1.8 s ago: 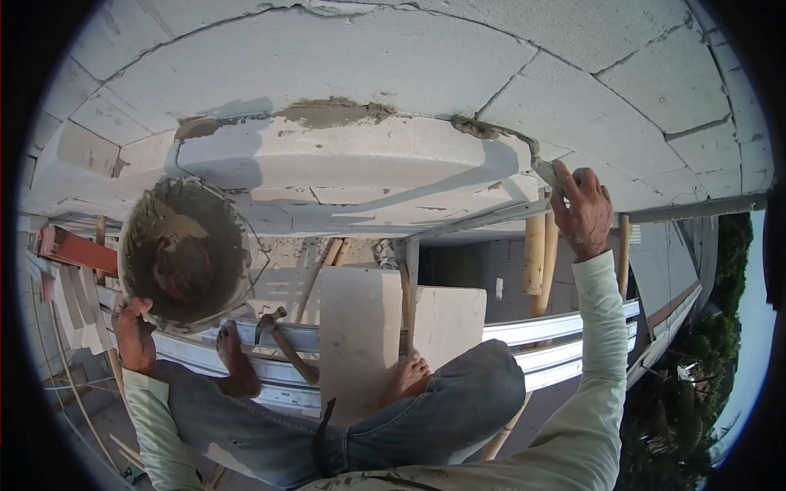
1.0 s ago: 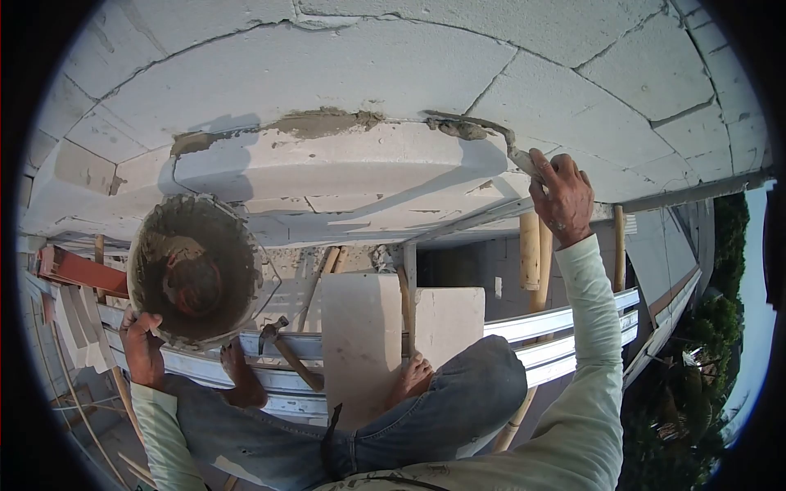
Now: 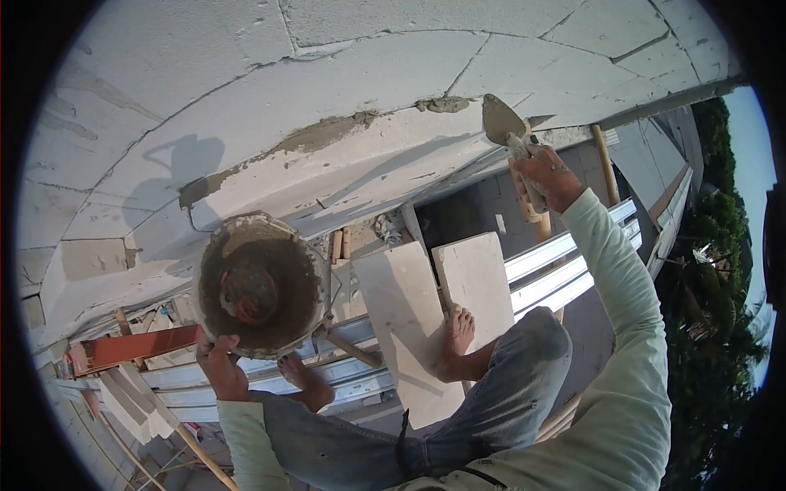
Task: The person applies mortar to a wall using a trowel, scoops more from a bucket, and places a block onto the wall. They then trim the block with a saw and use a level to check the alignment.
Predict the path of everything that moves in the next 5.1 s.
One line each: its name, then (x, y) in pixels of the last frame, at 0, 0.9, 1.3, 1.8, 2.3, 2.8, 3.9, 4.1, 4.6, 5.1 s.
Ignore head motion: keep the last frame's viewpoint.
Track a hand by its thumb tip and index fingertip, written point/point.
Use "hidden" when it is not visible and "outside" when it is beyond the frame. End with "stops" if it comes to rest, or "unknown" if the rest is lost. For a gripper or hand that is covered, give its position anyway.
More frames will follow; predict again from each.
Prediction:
mortar-coated plastic bucket: (259, 287) (202, 380) (206, 397) (229, 383) (273, 395) (284, 386) (278, 370) stops
pointed masonry trowel: (511, 137) (420, 137) (416, 142) (442, 137) (439, 113) (428, 102) (419, 102) (432, 92) (433, 95) (433, 119)
left hand: (231, 336)/(224, 331) (183, 430)/(176, 422) (195, 457)/(188, 444) (204, 440)/(194, 428) (249, 462)/(239, 445) (268, 456)/(255, 441) (259, 432)/(245, 415) stops
right hand: (512, 162)/(517, 163) (402, 174)/(418, 171) (402, 207)/(426, 169) (473, 200)/(467, 155) (491, 142)/(463, 112) (480, 121)/(451, 99) (470, 116)/(443, 96) (485, 108)/(453, 85) (484, 112)/(455, 89) (483, 141)/(456, 116)

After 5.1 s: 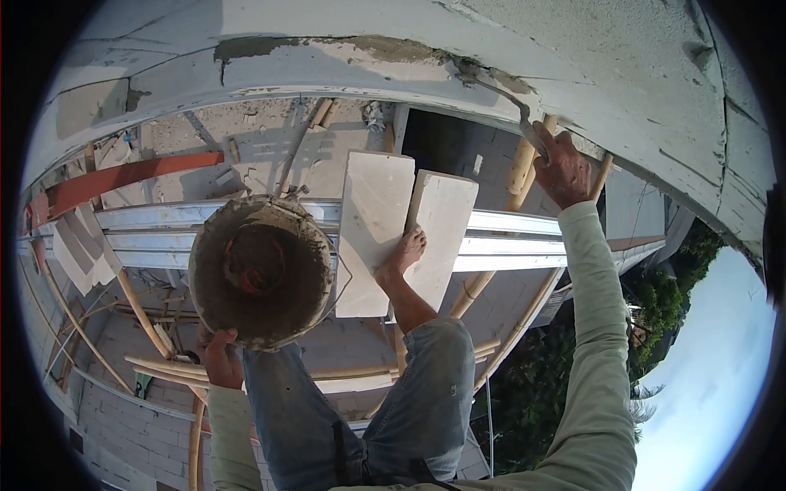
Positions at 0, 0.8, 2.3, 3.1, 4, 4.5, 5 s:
mortar-coated plastic bucket: (259, 270) (270, 269) (215, 260) (210, 271) (154, 315) (142, 320) (120, 353)
pointed masonry trowel: (517, 107) (526, 90) (469, 107) (444, 100) (302, 113) (193, 158) hidden
left hand: (228, 333)/(220, 312) (235, 331)/(229, 313) (174, 323)/(169, 301) (166, 332)/(163, 319) (143, 373)/(134, 353) (142, 373)/(133, 359) (136, 393)/(133, 387)
right hand: (543, 157)/(538, 121) (552, 136)/(545, 102) (468, 115)/(454, 115) (440, 107)/(426, 113) (285, 136)/(284, 147) (196, 182)/(200, 198) unknown

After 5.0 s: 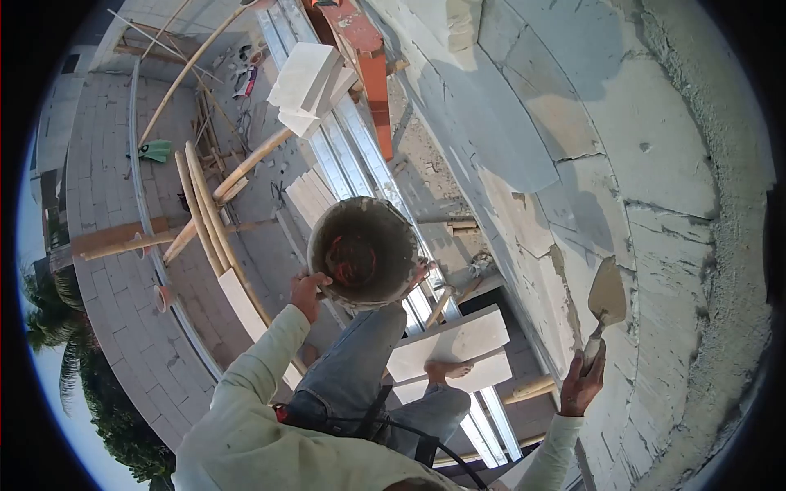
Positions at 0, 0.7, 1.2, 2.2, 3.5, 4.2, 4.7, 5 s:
mortar-coated plastic bucket: (361, 253) (296, 224) (269, 230) (211, 175) (190, 112) (212, 109) (223, 82) (218, 78)
pointed masonry trowel: (604, 312) (712, 202) (709, 203) (704, 206) outside outside outside outside
left hand: (326, 276)/(323, 267) (267, 257)/(264, 249) (255, 273)/(251, 262) (195, 216)/(197, 213) (167, 138)/(169, 140) (186, 129)/(191, 130) (196, 94)/(202, 100) (194, 91)/(197, 96)
right hand: (582, 351)/(605, 336) (691, 279)/(723, 242) (692, 277)/(723, 241) (687, 270)/(716, 244) outside outside outside outside

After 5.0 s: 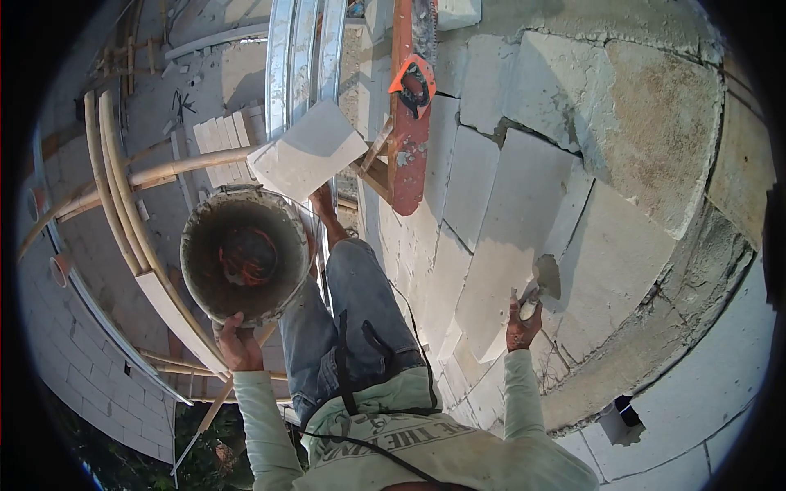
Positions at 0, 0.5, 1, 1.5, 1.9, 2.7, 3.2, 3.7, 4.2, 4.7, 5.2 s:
mortar-coated plastic bucket: (246, 255) (232, 264) (187, 310) (175, 348) (205, 363) (182, 374) (174, 396) (174, 401) (159, 418) (150, 422) (148, 420)
pointed masonry trowel: (544, 286) (545, 277) (389, 289) (237, 347) (209, 328) (178, 385) (139, 347) (164, 426) (145, 423) (139, 448) (142, 422)
left hand: (237, 315)/(226, 300) (224, 324)/(211, 308) (202, 356)/(190, 351) (209, 392)/(173, 361) (231, 398)/(217, 384) (204, 403)/(198, 395) (207, 423)/(198, 415) (201, 426)/(188, 418) (194, 438)/(178, 435) (186, 441)/(168, 438) (185, 438)/(169, 434)
right hand: (513, 297)/(527, 291) (515, 297)/(531, 286) (404, 346)/(425, 306) (257, 371)/(276, 340) (223, 347)/(234, 315) (239, 407)/(210, 386) (172, 364)/(160, 341) (215, 438)/(182, 431) (202, 436)/(167, 433) (204, 478)/(151, 463) (211, 446)/(166, 437)

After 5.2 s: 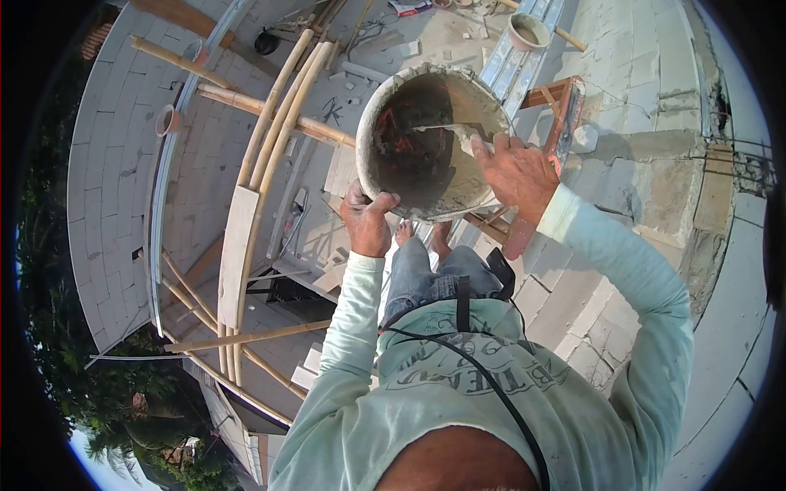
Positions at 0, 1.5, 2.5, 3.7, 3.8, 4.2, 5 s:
mortar-coated plastic bucket: (434, 141) (413, 162) (402, 149) (361, 209) (361, 207) (365, 220) (363, 215)
pointed masonry trowel: (452, 130) (428, 162) (461, 109) (446, 161) (444, 169) (468, 190) (441, 250)
left hand: (390, 196)/(387, 179) (373, 217)/(368, 199) (375, 214)/(358, 170) (389, 213)/(376, 201) (389, 211)/(374, 192) (393, 219)/(377, 206) (390, 235)/(376, 225)
right hand: (498, 168)/(488, 139) (484, 188)/(468, 162) (517, 148)/(496, 114) (475, 172)/(446, 154) (468, 178)/(442, 162) (481, 205)/(459, 189) (436, 249)/(440, 248)

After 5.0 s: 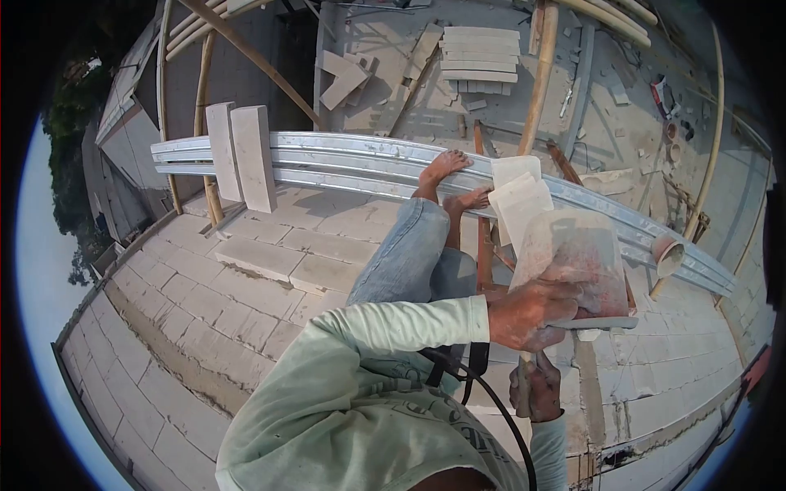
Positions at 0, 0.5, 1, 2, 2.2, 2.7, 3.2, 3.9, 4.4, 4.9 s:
mortar-coated plastic bucket: (571, 270) (520, 235) (521, 199) (609, 325) (615, 376) (645, 401) (664, 422) (636, 415) (638, 407) (646, 394)
pointed masonry trowel: (528, 357) (511, 304) (511, 269) (604, 303) (587, 337) (594, 389) (653, 406) (577, 395) (672, 371) (615, 364)
left hand: (555, 334)/(570, 317) (503, 287)/(505, 278) (504, 230)/(487, 224) (586, 317)/(580, 311) (595, 369)/(584, 364) (609, 407)/(617, 402) (646, 431)/(656, 425) (634, 412)/(639, 408) (634, 397)/(642, 393) (637, 393)/(647, 381)
right hand: (532, 361)/(524, 344) (517, 304)/(503, 296) (514, 276)/(508, 265) (586, 331)/(609, 310) (576, 364)/(599, 343) (572, 433)/(577, 392) (612, 443)/(646, 423) (559, 426)/(567, 397) (633, 397)/(665, 385) (578, 398)/(607, 375)

